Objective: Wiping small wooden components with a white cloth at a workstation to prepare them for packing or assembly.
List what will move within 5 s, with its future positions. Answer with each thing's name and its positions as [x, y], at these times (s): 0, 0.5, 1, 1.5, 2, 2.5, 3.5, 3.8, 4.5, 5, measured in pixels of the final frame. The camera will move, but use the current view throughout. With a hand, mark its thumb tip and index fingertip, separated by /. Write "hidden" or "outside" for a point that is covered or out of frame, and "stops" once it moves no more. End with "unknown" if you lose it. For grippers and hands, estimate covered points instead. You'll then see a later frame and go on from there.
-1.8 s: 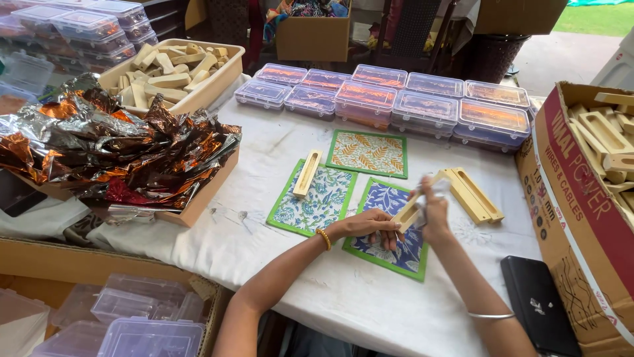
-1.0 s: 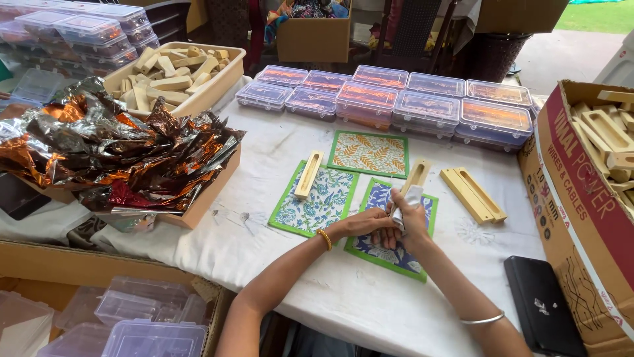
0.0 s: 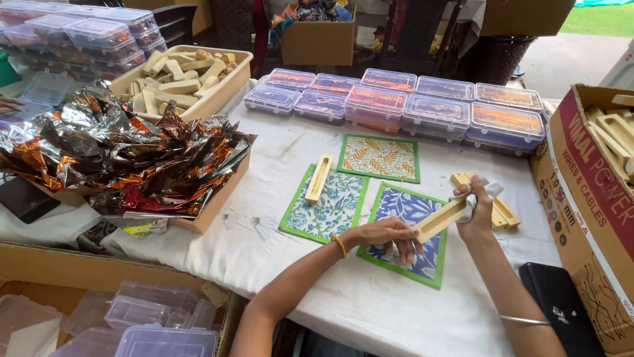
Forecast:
grooved wooden piece: [444, 215] [438, 199] [430, 194] [436, 213] [418, 185] [394, 202] [402, 206] [405, 204] [397, 212] [404, 206]
white cloth: [477, 198] [442, 199] [429, 209] [460, 199] [423, 204] [407, 210] [435, 195] [431, 196] [423, 205] [430, 192]
left hand: [416, 232]/[418, 253] [414, 226]/[417, 246] [412, 224]/[417, 243] [413, 228]/[416, 247] [394, 199]/[395, 182] [387, 198]/[379, 186] [391, 204]/[377, 217] [393, 204]/[374, 217] [386, 207]/[377, 223] [399, 212]/[386, 200]
right hand: [474, 175]/[472, 179] [433, 184]/[431, 190] [421, 189]/[422, 196] [451, 181]/[449, 187] [407, 200]/[410, 207] [396, 219]/[405, 217] [432, 193]/[432, 193] [423, 192]/[425, 193] [422, 201]/[422, 196] [433, 182]/[434, 187]

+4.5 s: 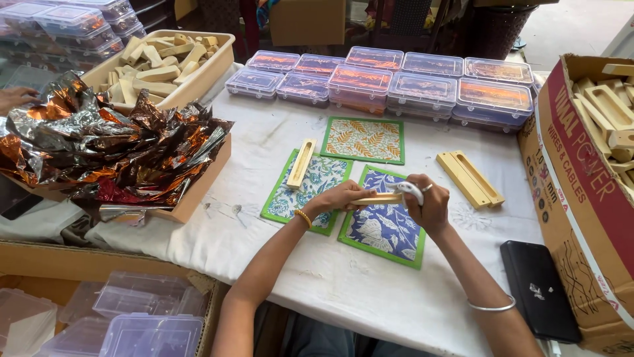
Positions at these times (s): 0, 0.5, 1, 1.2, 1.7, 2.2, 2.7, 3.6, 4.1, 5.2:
grooved wooden piece: [383, 198] [391, 192] [389, 191] [389, 190] [388, 189] [385, 193] [390, 191] stops
white cloth: [408, 190] [418, 177] [410, 188] [384, 195] [413, 187] [389, 193] [373, 193] [424, 179] [371, 194] [402, 185]
left hand: [374, 193]/[365, 209] [385, 198]/[373, 186] [380, 205]/[375, 184] [377, 205]/[380, 182] stops
right hand: [406, 187]/[408, 181] [421, 167]/[422, 172] [409, 186]/[414, 180] [382, 204]/[382, 191] [413, 191]/[408, 184] [396, 194]/[387, 187] [382, 197]/[375, 192] [411, 187]/[405, 183] [380, 200]/[373, 194] [407, 187]/[401, 185]

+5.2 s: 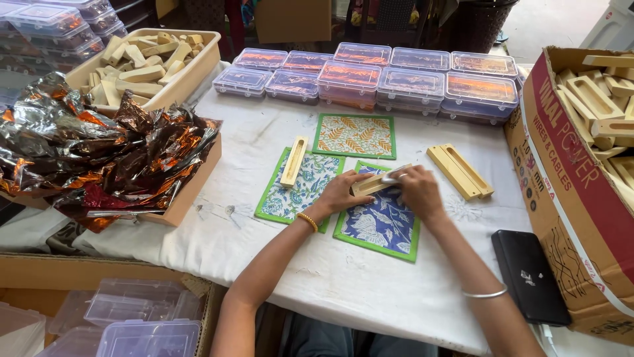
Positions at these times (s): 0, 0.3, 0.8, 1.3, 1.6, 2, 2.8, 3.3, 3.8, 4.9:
white cloth: [393, 178] [367, 186] [371, 179] [366, 179] [405, 170] [366, 177] [378, 172] [381, 177] [418, 164] [367, 178]
left hand: [373, 201]/[372, 174] [369, 201]/[372, 173] [368, 196]/[367, 174] [367, 196]/[361, 183] [372, 195]/[365, 177] stops
right hand: [398, 179]/[392, 177] [375, 191]/[367, 185] [380, 186]/[375, 179] [374, 188]/[362, 174] [404, 175]/[404, 159] [362, 195]/[365, 169] [381, 181]/[377, 174] [381, 184]/[382, 176] [412, 168]/[415, 160] [373, 183]/[369, 167]

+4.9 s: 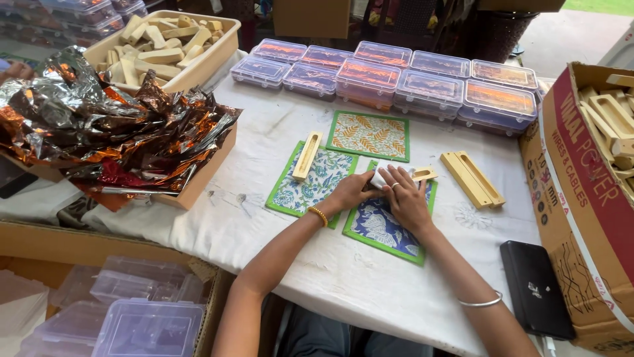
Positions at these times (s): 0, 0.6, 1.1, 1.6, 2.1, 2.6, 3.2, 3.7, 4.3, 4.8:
grooved wooden piece: [404, 177] [396, 176] [396, 177] [396, 182] [370, 184] [381, 180] [383, 180] [392, 172] [391, 174] [394, 167]
white cloth: [380, 178] [407, 172] [406, 173] [378, 188] [381, 177] [396, 172] [397, 170] [372, 176] [394, 169] [412, 163]
left hand: [382, 194]/[377, 178] [382, 193]/[377, 175] [382, 193]/[376, 177] [377, 204]/[373, 190] [354, 204]/[351, 185] [365, 201]/[360, 182] [368, 203]/[362, 182] [376, 198]/[364, 184] [383, 184]/[369, 172] [381, 172]/[365, 171]
right hand: [386, 185]/[383, 168] [408, 177]/[410, 162] [405, 176]/[405, 162] [384, 197]/[378, 180] [384, 178]/[385, 163] [397, 173]/[403, 158] [398, 172]/[402, 157] [373, 182]/[370, 166] [393, 172]/[393, 160] [413, 161]/[415, 159]

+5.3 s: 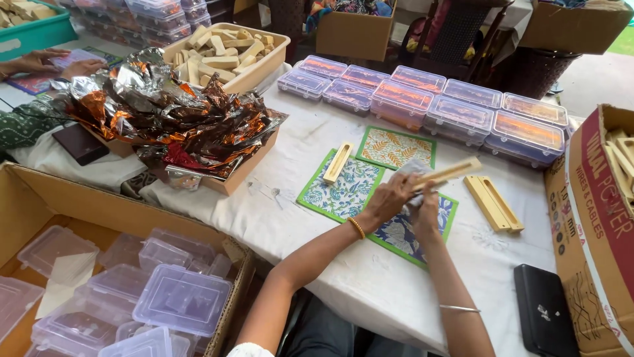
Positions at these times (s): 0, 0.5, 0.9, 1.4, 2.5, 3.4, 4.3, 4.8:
grooved wooden piece: [444, 175] [445, 177] [462, 196] [458, 215] [463, 205] [465, 225] [403, 204] [418, 203]
white cloth: [414, 178] [435, 192] [441, 201] [477, 209] [462, 205] [486, 218] [423, 211] [447, 207]
left hand: [407, 191]/[411, 174] [416, 200]/[412, 190] [421, 202]/[428, 186] [438, 224]/[431, 225] [429, 210]/[427, 227] [437, 246]/[438, 223] [410, 214]/[390, 196] [414, 210]/[385, 201]
right hand: [431, 183]/[420, 178] [455, 184]/[438, 175] [460, 188]/[446, 187] [514, 198]/[492, 203] [473, 186]/[465, 195] [501, 193]/[499, 206] [408, 209]/[410, 205] [433, 195]/[440, 201]

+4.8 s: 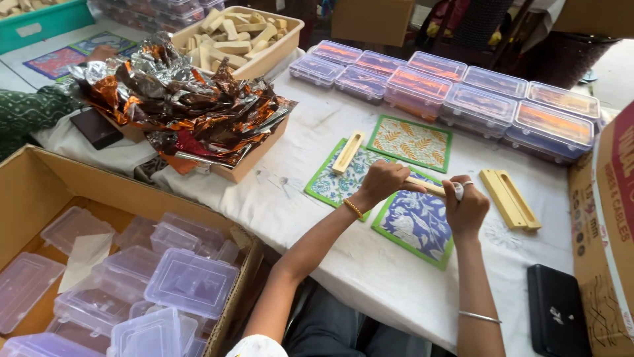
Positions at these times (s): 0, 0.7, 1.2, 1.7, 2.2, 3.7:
grooved wooden piece: [428, 186] [335, 131] [334, 130] [370, 131] [412, 171] [425, 176]
white cloth: [457, 189] [468, 192] [487, 192] [497, 205] stops
grooved wooden piece: [348, 152] [348, 152] [347, 146] [372, 137] [430, 184] [413, 176]
left hand: [423, 194]/[395, 184] [352, 151]/[343, 146] [352, 154]/[333, 143] [359, 136]/[354, 145] [400, 167]/[392, 167] [390, 175]/[390, 159]
right hand: [443, 178]/[451, 185] [452, 180]/[467, 192] [451, 181]/[504, 171] [435, 183]/[468, 166] [418, 198]/[458, 163] [433, 191]/[437, 177]

